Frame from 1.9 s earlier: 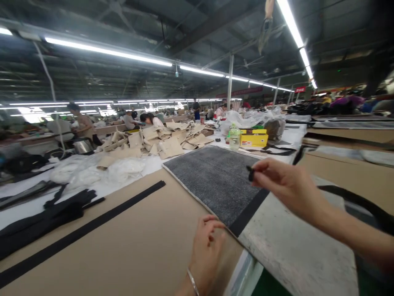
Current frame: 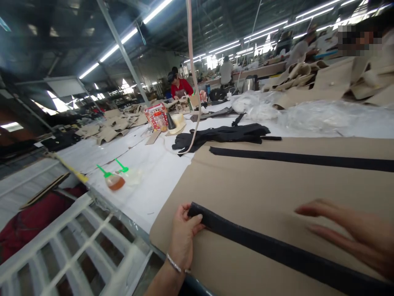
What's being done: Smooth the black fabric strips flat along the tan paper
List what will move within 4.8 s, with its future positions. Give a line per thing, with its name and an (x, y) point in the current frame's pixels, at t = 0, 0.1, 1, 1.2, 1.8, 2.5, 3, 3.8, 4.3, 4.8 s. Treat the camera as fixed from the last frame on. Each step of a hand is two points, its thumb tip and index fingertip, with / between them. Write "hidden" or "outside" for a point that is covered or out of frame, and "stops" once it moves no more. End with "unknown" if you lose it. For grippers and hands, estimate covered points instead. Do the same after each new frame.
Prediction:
black fabric strip: (289, 256) (278, 254) (264, 238) (266, 240) (264, 240) (259, 238) (255, 236) (261, 234) (273, 239) (278, 241)
left hand: (204, 213)/(195, 207) (203, 215)/(194, 207) (192, 229)/(199, 218) (192, 229)/(197, 217) (190, 229)/(195, 216) (188, 228)/(194, 216) (183, 225)/(190, 215) (185, 223)/(194, 217) (186, 221)/(199, 212) (187, 222)/(201, 212)

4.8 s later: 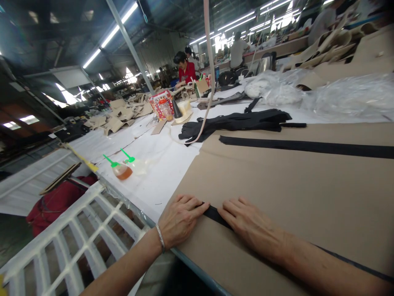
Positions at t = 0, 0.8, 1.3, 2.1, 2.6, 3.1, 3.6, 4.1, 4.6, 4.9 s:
black fabric strip: (305, 243) (324, 260) (370, 275) outside outside outside outside outside outside outside
left hand: (196, 215)/(212, 205) (202, 218)/(221, 210) (235, 230)/(251, 219) (243, 237)/(263, 226) (243, 241)/(266, 232) (239, 244)/(272, 236) (255, 242)/(287, 239) (337, 290)/(373, 287) (333, 288)/(383, 284) (333, 287)/(378, 281)
right hand: (228, 218)/(222, 219) (258, 231)/(244, 233) (265, 237)/(256, 239) (268, 238)/(262, 240) (296, 254)/(288, 254) (342, 274)/(327, 274) outside outside outside outside

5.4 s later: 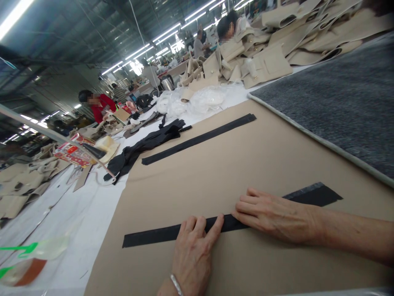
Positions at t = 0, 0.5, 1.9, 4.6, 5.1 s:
black fabric strip: (227, 223) (228, 222) (228, 222) (228, 217) (213, 210)
left hand: (201, 237)/(222, 214) (199, 235)/(225, 214) (250, 226)/(274, 208) (122, 254)/(123, 239) (126, 220)/(124, 225)
right hand: (244, 219)/(242, 222) (267, 216)/(260, 217) (308, 211)/(304, 214) unknown

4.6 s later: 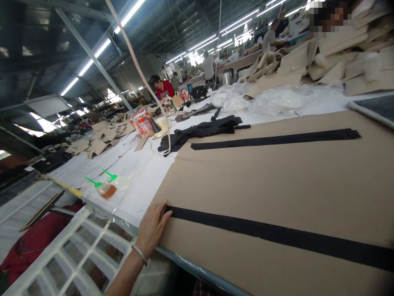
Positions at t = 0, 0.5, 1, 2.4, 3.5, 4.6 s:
black fabric strip: (277, 234) (263, 217) (257, 143) (248, 143) stops
left hand: (170, 212)/(170, 202) (181, 187)/(177, 191) (203, 141)/(199, 141) (281, 178)/(287, 169) unknown

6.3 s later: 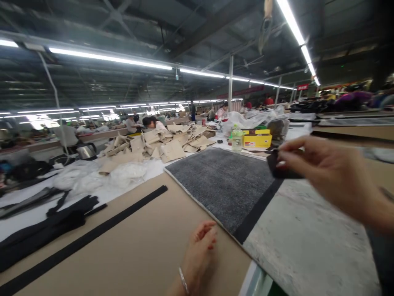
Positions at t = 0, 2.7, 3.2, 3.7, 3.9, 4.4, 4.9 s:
black fabric strip: (283, 169) hidden outside outside hidden outside outside

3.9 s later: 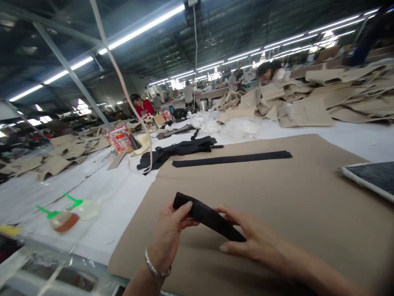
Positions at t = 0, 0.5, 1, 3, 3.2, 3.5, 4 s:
black fabric strip: (237, 237) (276, 266) (272, 248) (236, 241) (245, 244) (233, 244) (223, 239)
left hand: (195, 201)/(192, 203) (178, 213)/(177, 209) (175, 216)/(174, 213) (175, 222)/(168, 216) (172, 227)/(166, 221) (170, 229)/(164, 223) (159, 238)/(165, 226)
right hand: (223, 242)/(213, 213) outside/(343, 293) outside/(386, 248) unknown

